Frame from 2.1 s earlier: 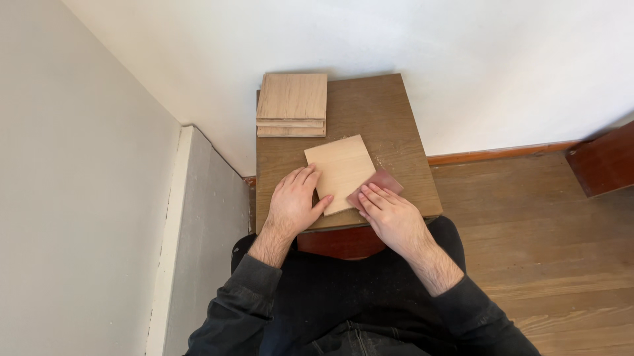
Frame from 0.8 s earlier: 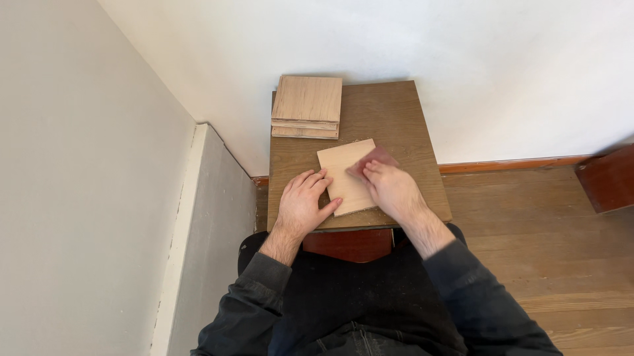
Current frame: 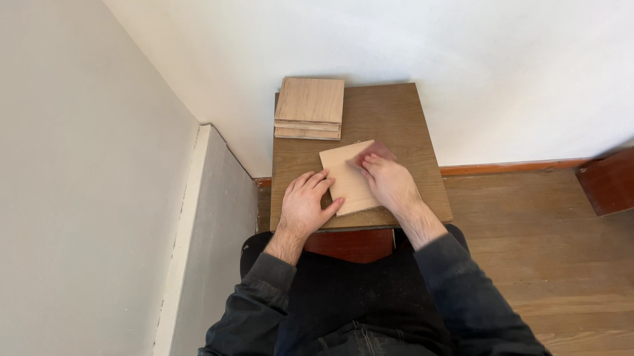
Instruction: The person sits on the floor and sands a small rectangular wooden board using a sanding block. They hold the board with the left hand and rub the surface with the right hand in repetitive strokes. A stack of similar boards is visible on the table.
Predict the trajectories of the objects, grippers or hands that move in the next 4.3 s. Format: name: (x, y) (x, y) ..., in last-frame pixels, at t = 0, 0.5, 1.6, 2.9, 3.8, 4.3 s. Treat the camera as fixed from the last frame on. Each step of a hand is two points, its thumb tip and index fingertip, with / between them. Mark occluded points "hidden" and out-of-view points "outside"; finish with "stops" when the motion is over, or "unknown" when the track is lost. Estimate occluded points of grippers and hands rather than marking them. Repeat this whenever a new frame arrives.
reddish-brown sandpaper: (371, 161) (381, 174) (334, 153) (377, 165) (376, 184) (388, 193)
right hand: (363, 174)/(362, 166) (373, 187)/(372, 178) (326, 165)/(327, 158) (372, 177)/(370, 169) (370, 198)/(366, 188) (379, 210)/(377, 200)

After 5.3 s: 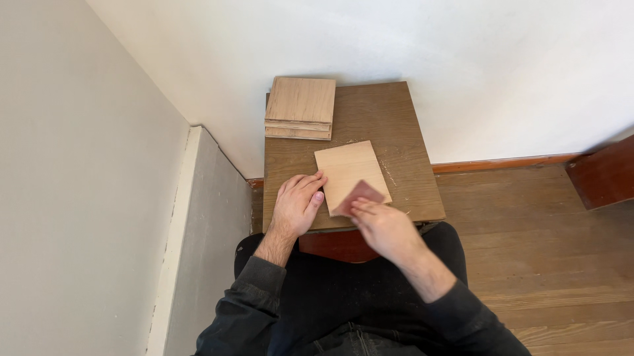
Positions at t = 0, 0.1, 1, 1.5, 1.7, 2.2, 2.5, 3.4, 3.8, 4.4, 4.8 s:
reddish-brown sandpaper: (359, 202) (381, 193) (350, 207) (382, 177) (371, 162) (361, 199) (351, 191) (378, 193) (365, 201) (379, 190) (348, 196)
left hand: (322, 192)/(327, 181) (323, 193)/(327, 181) (337, 170)/(330, 161) (335, 194)/(320, 187) (336, 205)/(320, 201) (316, 181)/(318, 170) (317, 183)/(318, 173) (322, 186)/(320, 174) (322, 186)/(321, 174) (322, 186)/(321, 174) (349, 226)/(343, 184)
right hand: (354, 221)/(350, 210) (371, 209)/(368, 201) (349, 225)/(346, 215) (376, 189)/(374, 181) (366, 174)/(365, 165) (355, 215)/(351, 203) (345, 211)/(341, 198) (366, 208)/(361, 196) (354, 217)/(350, 206) (365, 207)/(361, 195) (349, 224)/(343, 200)

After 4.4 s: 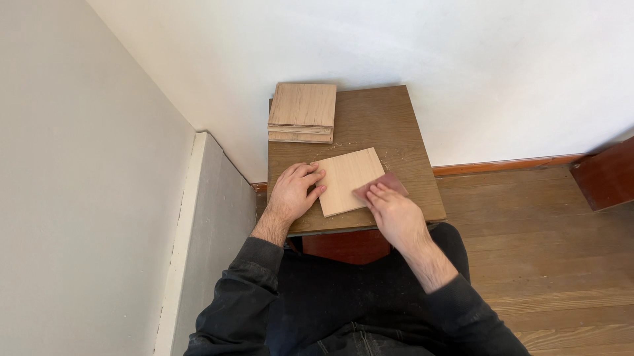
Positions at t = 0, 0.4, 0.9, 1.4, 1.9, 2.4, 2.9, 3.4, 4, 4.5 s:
reddish-brown sandpaper: (380, 192) (350, 198) (341, 200) (335, 197) (348, 204) (317, 195) (315, 213) (316, 176) (357, 209) (347, 205)
left hand: (324, 188)/(323, 177) (351, 227)/(344, 186) (341, 219)/(344, 202) (339, 209)/(343, 201) (346, 215)/(354, 208) (322, 204)/(326, 198) (317, 225)/(322, 216) (318, 186)/(321, 182) (358, 223)/(363, 212) (349, 216)/(354, 208)
right hand: (366, 208)/(362, 196) (350, 225)/(345, 201) (369, 180)/(369, 157) (367, 181)/(368, 158) stops

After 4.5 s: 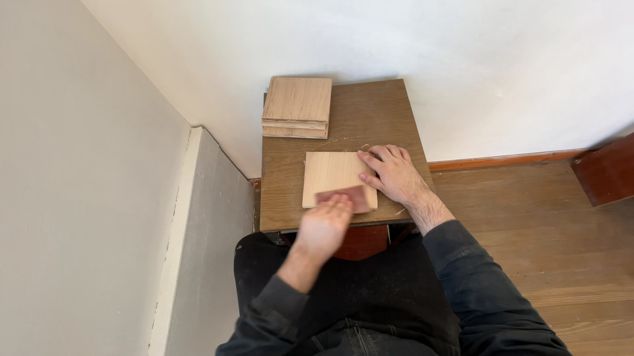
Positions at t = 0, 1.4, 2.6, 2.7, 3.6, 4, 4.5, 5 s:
reddish-brown sandpaper: (343, 201) (314, 168) (320, 153) (339, 153) (313, 153) (355, 155) (357, 155) (303, 193)
left hand: (345, 212)/(350, 203) (320, 180)/(321, 172) (323, 160)/(328, 159) (338, 159)/(344, 159) (315, 160)/(320, 159) (351, 162)/(359, 162) (353, 162)/(361, 162) (304, 204)/(308, 195)
right hand: (361, 175)/(361, 157) (364, 173)/(360, 159) (363, 175)/(368, 144) (363, 175)/(370, 140) (363, 177)/(371, 143) (365, 178)/(372, 144) (365, 177)/(373, 145) (363, 174)/(363, 160)

